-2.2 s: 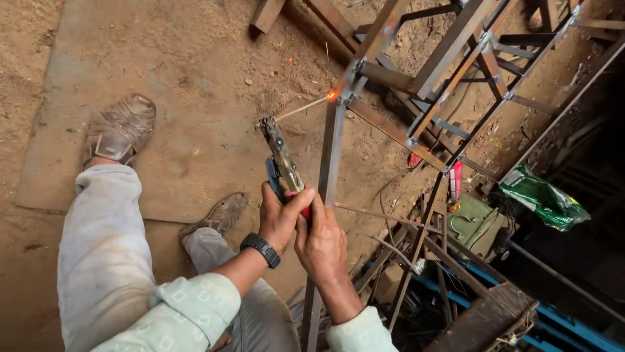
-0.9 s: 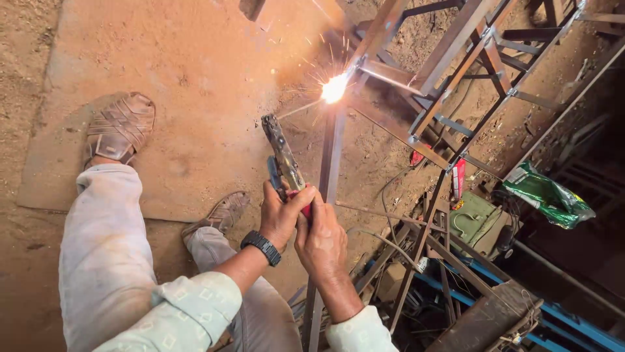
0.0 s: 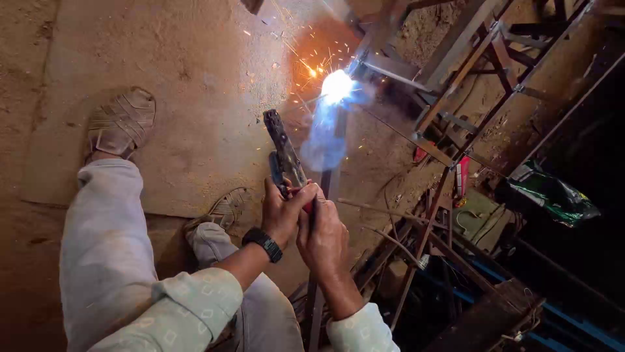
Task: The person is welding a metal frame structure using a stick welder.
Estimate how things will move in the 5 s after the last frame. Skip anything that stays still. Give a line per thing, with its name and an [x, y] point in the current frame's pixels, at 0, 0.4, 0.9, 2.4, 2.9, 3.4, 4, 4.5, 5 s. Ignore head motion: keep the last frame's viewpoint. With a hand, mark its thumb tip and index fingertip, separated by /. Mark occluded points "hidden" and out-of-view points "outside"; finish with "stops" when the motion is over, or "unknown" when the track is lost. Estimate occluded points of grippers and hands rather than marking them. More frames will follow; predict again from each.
welding electrode holder with rod: [289, 162] [287, 164] [291, 161] [290, 162] [293, 163] [295, 163] [296, 162] [355, 190] [347, 180]
left hand: [312, 186]/[291, 183] [311, 188]/[291, 182] [314, 187]/[293, 183] [312, 197]/[285, 182] [315, 190]/[293, 178] [317, 189]/[295, 182] [317, 189]/[294, 180] [348, 225]/[322, 198] [341, 216]/[325, 193]
right hand: [302, 211]/[314, 186] [303, 212]/[315, 183] [303, 211]/[316, 184] [308, 215]/[318, 191] [306, 212]/[318, 185] [307, 214]/[319, 184] [306, 213]/[320, 185] [325, 229]/[334, 214] [314, 209]/[320, 210]

